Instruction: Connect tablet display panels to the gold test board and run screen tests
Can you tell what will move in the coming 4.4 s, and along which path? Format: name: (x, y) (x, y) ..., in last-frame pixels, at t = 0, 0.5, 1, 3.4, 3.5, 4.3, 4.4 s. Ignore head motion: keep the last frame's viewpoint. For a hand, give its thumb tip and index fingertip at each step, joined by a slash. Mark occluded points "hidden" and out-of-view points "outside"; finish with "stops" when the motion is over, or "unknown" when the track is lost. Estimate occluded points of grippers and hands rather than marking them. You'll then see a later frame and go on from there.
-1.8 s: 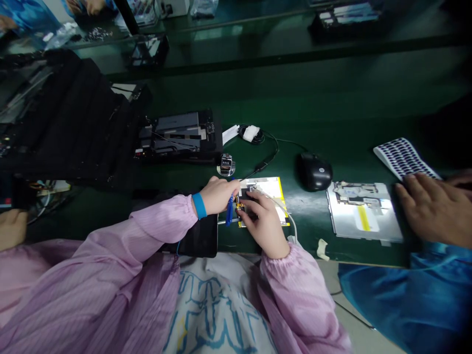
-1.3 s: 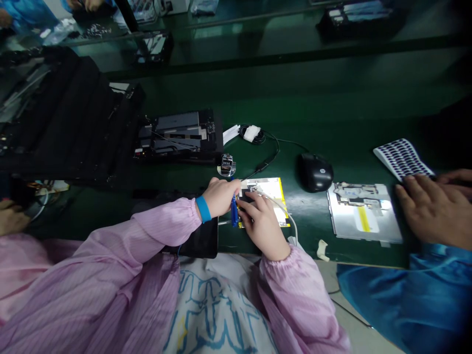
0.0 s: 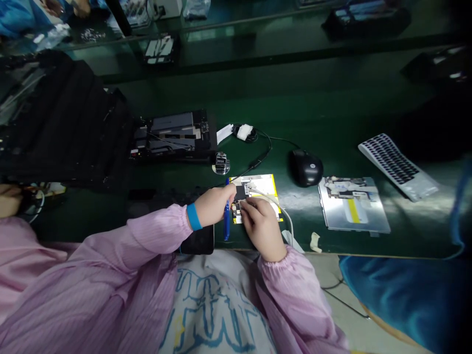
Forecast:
blue plastic pry tool: (227, 217) (228, 217) (228, 218) hidden hidden (119, 215) (120, 214)
black tablet display panel: (179, 226) (179, 226) (179, 226) hidden hidden (165, 232) (163, 232)
right hand: (244, 211)/(239, 203) (244, 212)/(236, 202) (243, 214)/(235, 200) (172, 244)/(174, 219) (177, 232)/(182, 202) (151, 261)/(143, 245) (149, 263)/(146, 250)

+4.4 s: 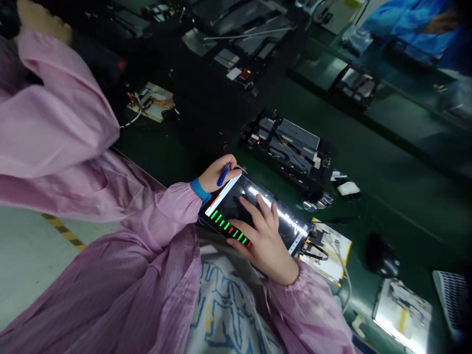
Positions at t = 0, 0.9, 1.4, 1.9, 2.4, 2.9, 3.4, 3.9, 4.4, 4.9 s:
blue plastic pry tool: (223, 174) (217, 168) (218, 169) (217, 168) (219, 168) (218, 167) (220, 169) (220, 172) (218, 170) (217, 167)
clear protective film: hidden (243, 186) (293, 253) (283, 253) (273, 254) (366, 249) (388, 247) (326, 236) (277, 232) (282, 250)
left hand: (245, 172)/(232, 171) (239, 163)/(228, 168) (242, 167)/(230, 165) (242, 170)/(231, 166) (245, 169)/(234, 164) (246, 168)/(234, 163) (246, 170)/(233, 165) (245, 174)/(232, 167) (241, 172)/(233, 166) (240, 169)/(233, 163)
right hand: (229, 237)/(228, 223) (249, 179)/(247, 184) (337, 234)/(338, 237) unknown

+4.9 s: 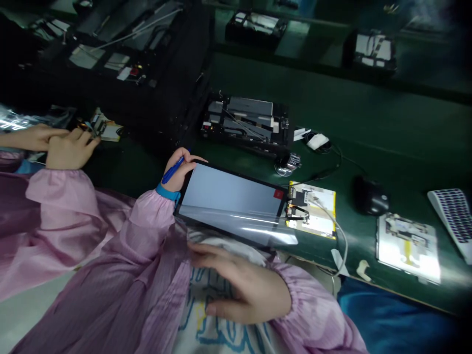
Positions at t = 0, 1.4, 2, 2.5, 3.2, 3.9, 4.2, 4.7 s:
blue plastic pry tool: (173, 170) (169, 163) (167, 163) (167, 163) (173, 169) (174, 170) (174, 170) (170, 165)
black tablet display panel: (232, 205) (219, 196) (219, 196) (219, 196) (229, 205) (230, 206) (230, 204) (226, 203)
left hand: (196, 165)/(187, 162) (199, 157)/(187, 156) (196, 154)/(187, 154) (197, 149)/(185, 156) (196, 158)/(186, 162) (197, 160)/(187, 163) (197, 162)/(188, 163) (195, 157)/(184, 157)
right hand: (209, 323)/(190, 268) (211, 216)/(211, 193) (262, 211)/(263, 198) (283, 209)/(287, 190) (267, 237)/(281, 200) (244, 240)/(237, 230) (236, 238)/(224, 229) (316, 196)/(315, 192)

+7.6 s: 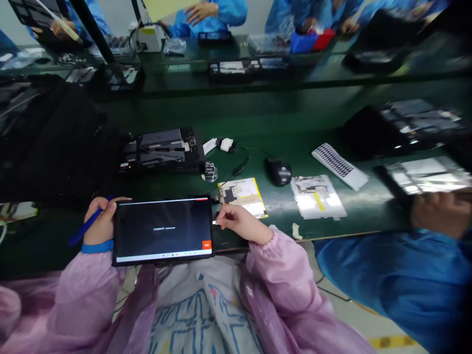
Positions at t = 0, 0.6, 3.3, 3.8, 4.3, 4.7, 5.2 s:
white USB cable: (240, 226) (237, 229) hidden hidden hidden hidden (264, 210)
left hand: (118, 203)/(104, 207) (127, 200)/(109, 206) unknown
right hand: (213, 223)/(220, 223) (218, 223)/(220, 226) (217, 182)/(212, 174) (226, 178)/(226, 178) (220, 193)/(214, 194) (222, 204)/(218, 202) (219, 219)/(215, 217)

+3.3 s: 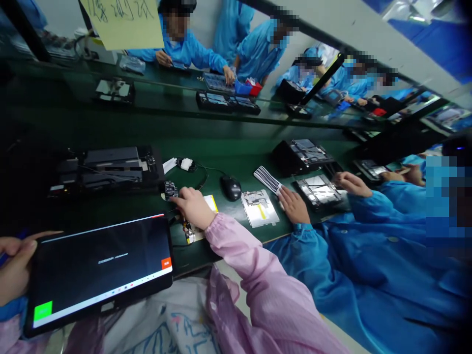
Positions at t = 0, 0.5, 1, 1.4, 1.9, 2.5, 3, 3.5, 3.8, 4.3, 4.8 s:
blue plastic pry tool: hidden hidden outside outside outside outside outside outside outside outside (2, 293)
black tablet display panel: hidden hidden (110, 267) (114, 266) (116, 263) (116, 263) (118, 268) (120, 270) (120, 270) (116, 273) (117, 280)
black cable with plug: (199, 183) (198, 186) (201, 189) (199, 192) (201, 191) (202, 191) (201, 193) (201, 196) (201, 195) stops
right hand: (179, 204)/(174, 196) (187, 200)/(187, 200) (182, 215)/(176, 217) (183, 228)/(179, 226) (181, 243)/(177, 242) (181, 243)/(176, 243) (179, 247)/(173, 247) (175, 253)/(174, 252) (175, 252)/(176, 255) (173, 223)/(176, 203) outside

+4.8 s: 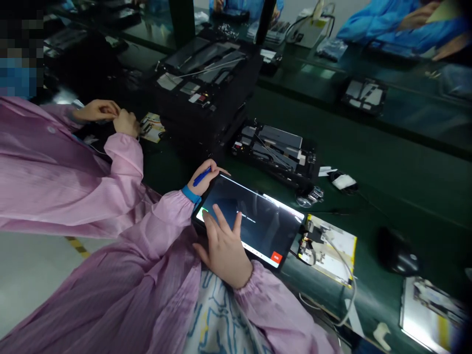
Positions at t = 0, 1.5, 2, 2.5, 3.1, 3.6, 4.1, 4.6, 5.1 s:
right hand: (196, 245)/(199, 216) (336, 224)/(334, 219) (320, 209)/(319, 202) (329, 244)/(322, 239) (346, 244)/(352, 237) (298, 256)/(300, 245) (265, 267)/(276, 257) (303, 262)/(319, 248) (323, 229)/(332, 222)

